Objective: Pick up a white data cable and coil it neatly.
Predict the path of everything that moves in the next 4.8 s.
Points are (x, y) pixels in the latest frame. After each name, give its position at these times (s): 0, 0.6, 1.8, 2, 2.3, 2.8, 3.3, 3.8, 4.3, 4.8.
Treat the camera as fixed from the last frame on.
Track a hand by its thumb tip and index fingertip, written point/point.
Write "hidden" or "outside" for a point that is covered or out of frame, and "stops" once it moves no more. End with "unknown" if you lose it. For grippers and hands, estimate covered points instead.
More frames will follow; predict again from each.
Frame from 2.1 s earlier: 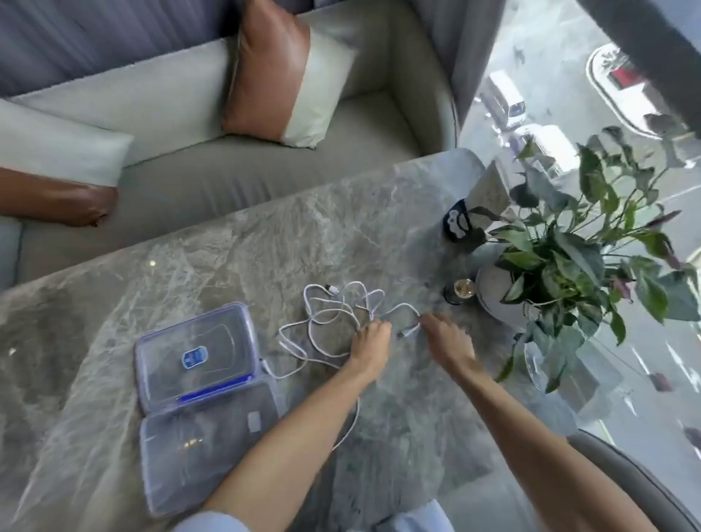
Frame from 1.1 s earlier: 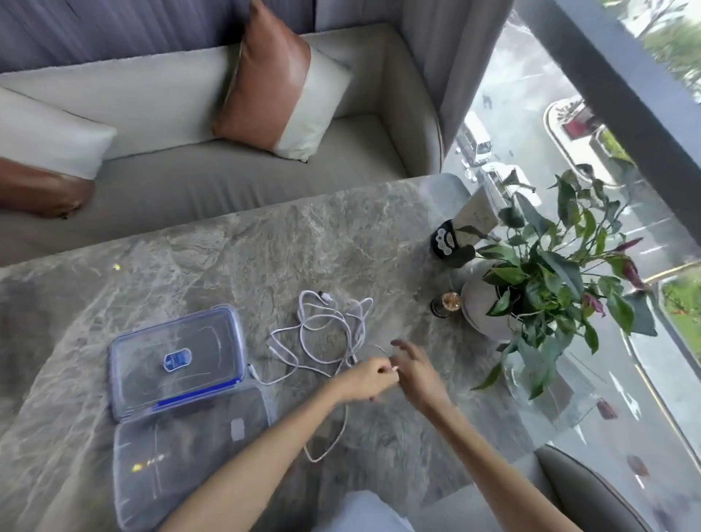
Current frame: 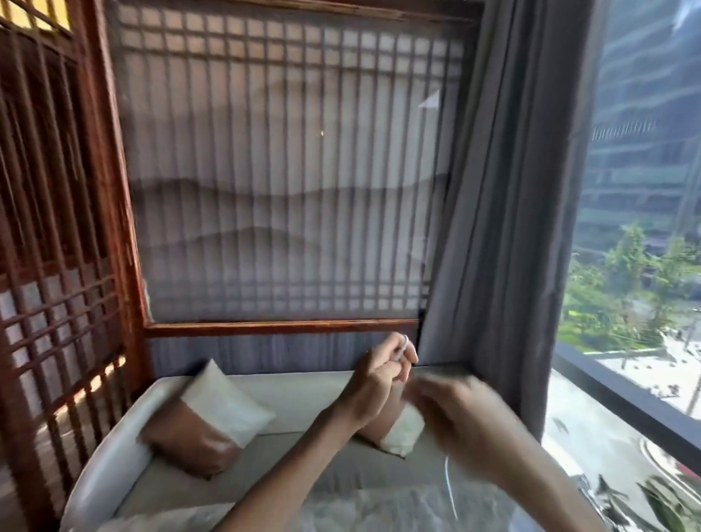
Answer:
white data cable: (403, 351) (447, 326) (485, 383) (498, 371) (428, 325) (458, 359) (445, 377) (412, 378) (427, 377) (445, 380)
left hand: (402, 365)/(412, 364) (460, 293)/(480, 294) (506, 363)/(525, 396) (568, 351)/(576, 376) (440, 301)/(464, 307) (478, 322)/(518, 346) (470, 345)/(499, 363) (428, 362)/(443, 376) (452, 348)/(471, 353) (472, 380)/(472, 391)
right hand: (410, 398)/(404, 394) (454, 384)/(460, 425) (565, 367)/(547, 369) (523, 329)/(516, 344) (473, 437)/(494, 462) (475, 338)/(473, 346) (452, 346)/(455, 355) (478, 395)/(457, 374) (444, 404)/(432, 403) (456, 442)/(435, 416)

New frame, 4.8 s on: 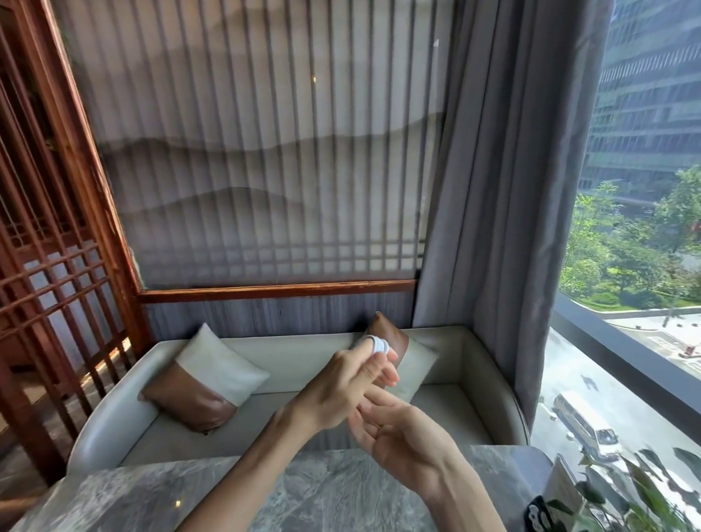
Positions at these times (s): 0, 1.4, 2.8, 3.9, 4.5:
white data cable: (378, 347) (351, 367) (338, 358) (356, 362) (360, 373)
left hand: (382, 348)/(391, 361) (290, 307)/(303, 327) (311, 333)/(325, 352) (339, 349)/(347, 354) (342, 356)/(352, 364)
right hand: (354, 420)/(334, 390) (350, 377)/(342, 373) (353, 362)/(346, 364) (380, 332)/(372, 332) (371, 345)/(361, 350)

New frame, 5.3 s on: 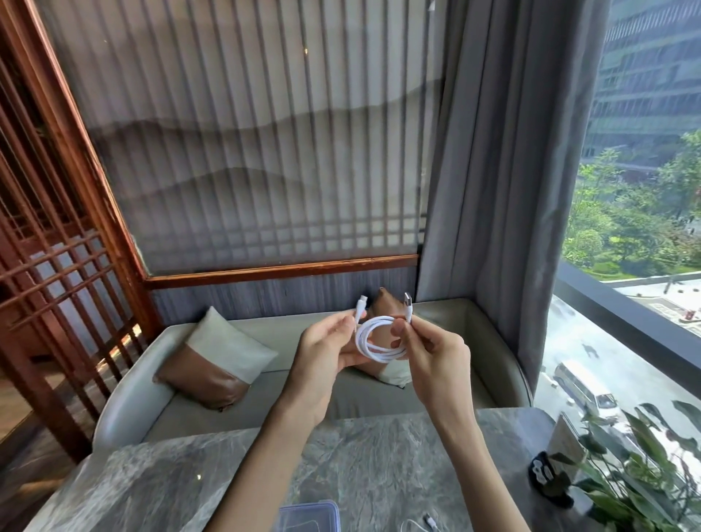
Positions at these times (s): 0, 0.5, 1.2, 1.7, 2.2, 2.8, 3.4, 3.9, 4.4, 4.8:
white data cable: (381, 338) (378, 353) (376, 351) (384, 347) (369, 350) (359, 363) (348, 361) (333, 347) (341, 352) (356, 358)
left hand: (354, 318)/(374, 314) (376, 336)/(375, 339) (364, 342)/(369, 336) (379, 348)/(369, 339) (371, 351)/(375, 347) (371, 361)/(364, 360) (321, 336)/(331, 345) (288, 323)/(298, 322) (314, 326)/(323, 328) (335, 342)/(345, 345)
right hand: (399, 321)/(397, 345) (390, 327)/(386, 342) (390, 327)/(379, 323) (397, 318)/(387, 322) (374, 332)/(364, 330) (369, 343)/(357, 341) (368, 342)/(353, 340) (361, 326)/(345, 317) (357, 338)/(358, 330) (364, 331)/(366, 323)

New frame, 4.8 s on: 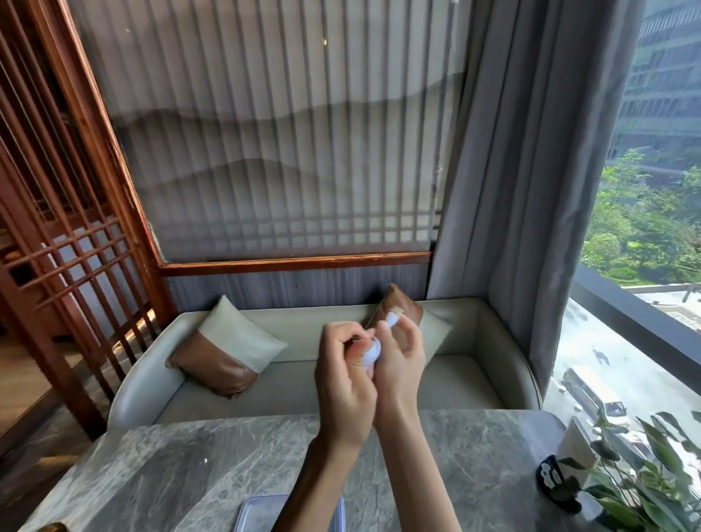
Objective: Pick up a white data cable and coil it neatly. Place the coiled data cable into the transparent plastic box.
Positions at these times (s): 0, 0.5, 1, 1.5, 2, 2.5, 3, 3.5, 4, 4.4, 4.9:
white data cable: (372, 351) (355, 363) (363, 376) (360, 380) (306, 447) outside outside outside outside outside outside
left hand: (353, 334)/(363, 337) (326, 327)/(334, 324) (338, 331)/(343, 338) (336, 346)/(343, 358) (285, 429)/(299, 437) outside outside outside outside outside outside
right hand: (380, 325)/(382, 317) (351, 364)/(343, 386) (359, 387)/(349, 377) (351, 384)/(355, 364) (304, 453)/(303, 426) outside outside outside outside outside outside

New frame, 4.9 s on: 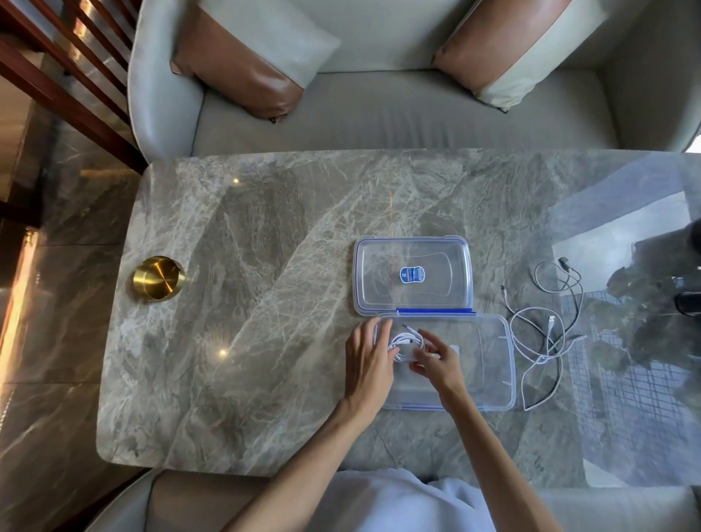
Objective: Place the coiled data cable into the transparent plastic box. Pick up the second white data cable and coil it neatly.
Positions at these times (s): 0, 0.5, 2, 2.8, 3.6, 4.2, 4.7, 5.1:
off-white data cable: (564, 296) (564, 296) (573, 283) outside hidden hidden hidden hidden
left hand: (397, 350)/(390, 322) (400, 340)/(390, 314) (565, 267)/(569, 259) outside unknown
right hand: (415, 352)/(415, 334) (425, 349)/(420, 336) (584, 287)/(582, 295) outside unknown

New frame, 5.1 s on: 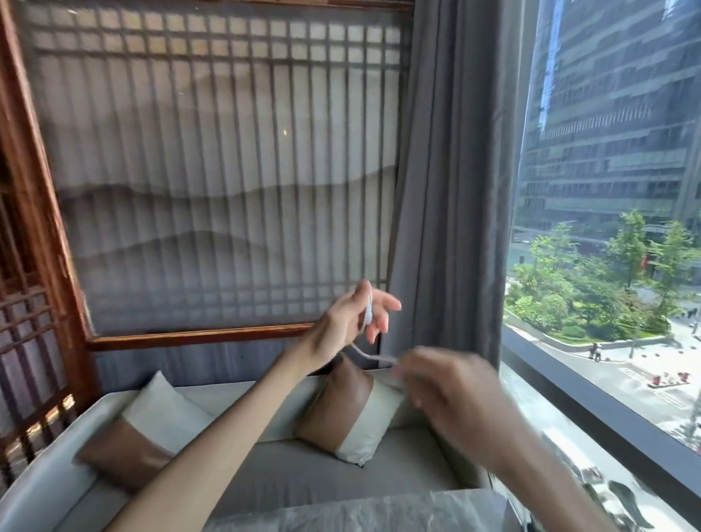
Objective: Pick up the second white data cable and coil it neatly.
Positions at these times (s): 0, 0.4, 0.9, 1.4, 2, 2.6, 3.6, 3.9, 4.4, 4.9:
off-white data cable: (368, 313) (399, 348) (388, 318) (422, 378) (362, 339) (379, 345) (404, 390) (398, 386) (380, 396) (309, 420)
left hand: (368, 282)/(395, 308) (392, 321)/(433, 350) (373, 277)/(429, 303) (416, 329)/(459, 380) (351, 298)/(396, 327) (352, 296)/(411, 326) (415, 347)/(403, 425) (414, 344)/(389, 417) (362, 324)/(378, 374) (320, 413)/(323, 398)
right hand: (404, 373)/(393, 368) (415, 281)/(417, 287) (385, 348)/(390, 374) (424, 335)/(420, 338) (364, 437)/(358, 452) (393, 392)/(391, 430) (408, 390)/(410, 378) (401, 388)/(406, 376) (378, 389)/(372, 366) (325, 387)/(318, 407)

